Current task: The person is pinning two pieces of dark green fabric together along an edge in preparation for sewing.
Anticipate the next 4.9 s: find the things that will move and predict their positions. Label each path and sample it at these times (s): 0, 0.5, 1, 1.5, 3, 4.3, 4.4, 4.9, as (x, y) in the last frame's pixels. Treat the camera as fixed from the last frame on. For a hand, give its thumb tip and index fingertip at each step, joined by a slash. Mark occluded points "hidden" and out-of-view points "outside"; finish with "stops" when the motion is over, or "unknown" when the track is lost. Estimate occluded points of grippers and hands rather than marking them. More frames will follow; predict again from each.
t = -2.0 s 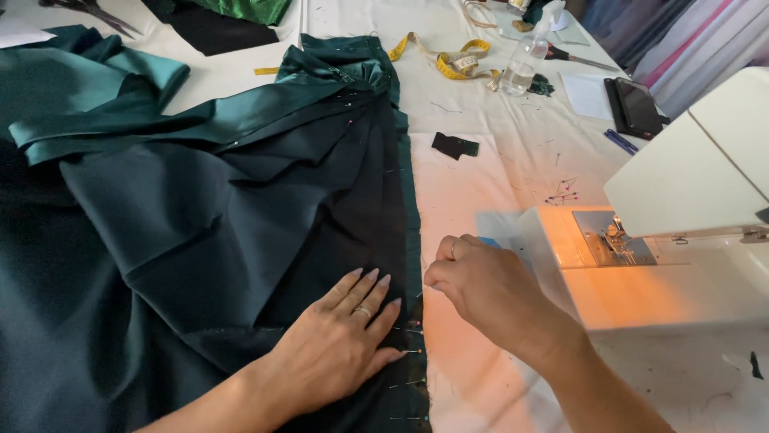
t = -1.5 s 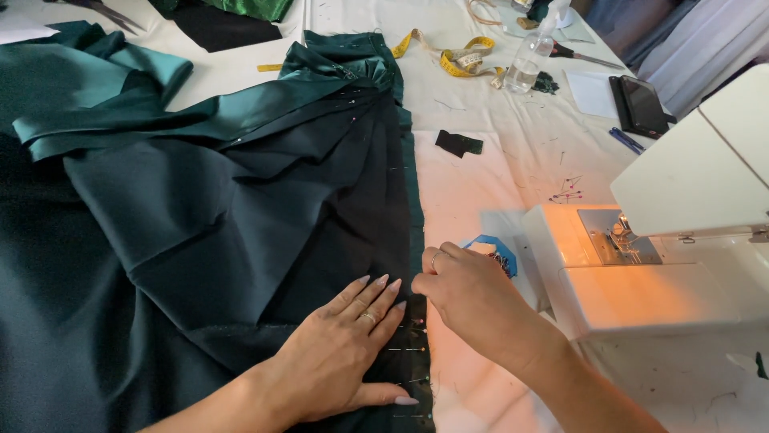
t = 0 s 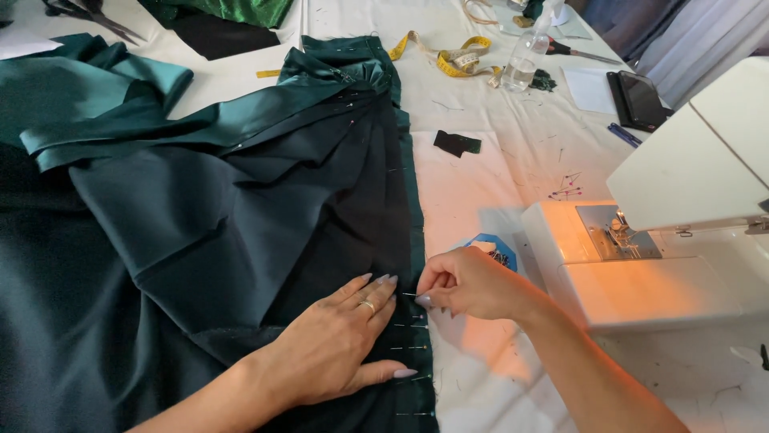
left hand: (408, 374)/(399, 297) (408, 378)/(398, 300) (408, 359)/(397, 298) (402, 344)/(386, 304) (446, 280)/(446, 275) (415, 328)/(404, 262) (415, 333)/(402, 262) (416, 334)/(405, 268)
right hand: (420, 296)/(422, 302) (409, 298)/(409, 302) (454, 270)/(451, 270) (474, 250)/(469, 209) (466, 267)/(468, 278) (463, 247)/(470, 264) (467, 256)/(468, 273) (437, 251)/(436, 266)

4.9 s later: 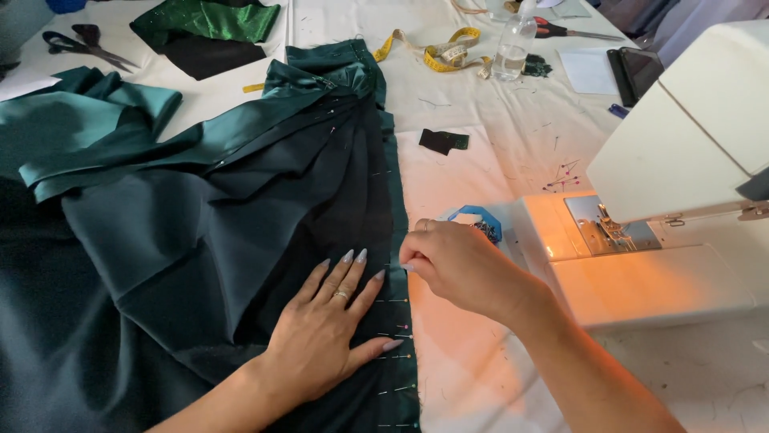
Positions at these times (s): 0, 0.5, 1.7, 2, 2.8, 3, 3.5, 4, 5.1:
left hand: (395, 343)/(382, 275) (358, 291)/(358, 251) (387, 370)/(388, 290) (385, 372)/(386, 292) (388, 362)/(382, 287) stops
right hand: (413, 256)/(413, 271) (423, 286)/(416, 296) (420, 260)/(414, 271) (408, 263)/(411, 275) (421, 264)/(415, 276) (407, 273)/(411, 283) (418, 271)/(415, 278) (428, 272)/(420, 280) (403, 271)/(408, 286)

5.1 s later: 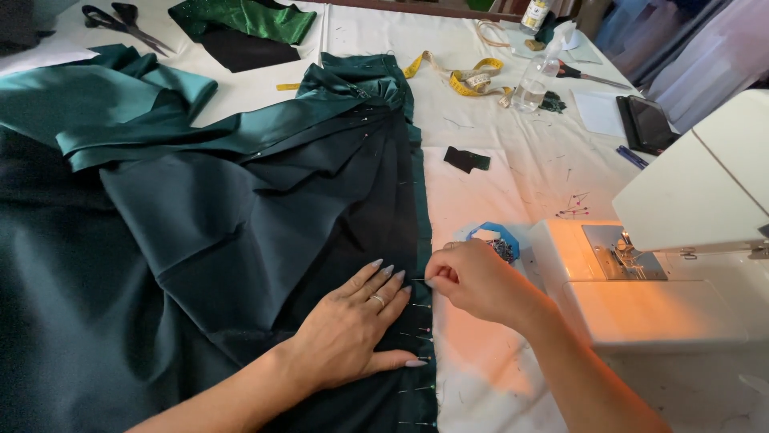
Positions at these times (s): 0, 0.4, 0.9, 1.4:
straight sewing pin: (419, 280) (414, 280) (417, 280) (421, 312)
left hand: (419, 363)/(409, 290) (418, 359)/(407, 289) (416, 360)/(406, 290) (420, 373)/(428, 298)
right hand: (430, 277)/(434, 291) (425, 280)/(426, 287) (429, 276)/(437, 274) (475, 326)/(460, 282)

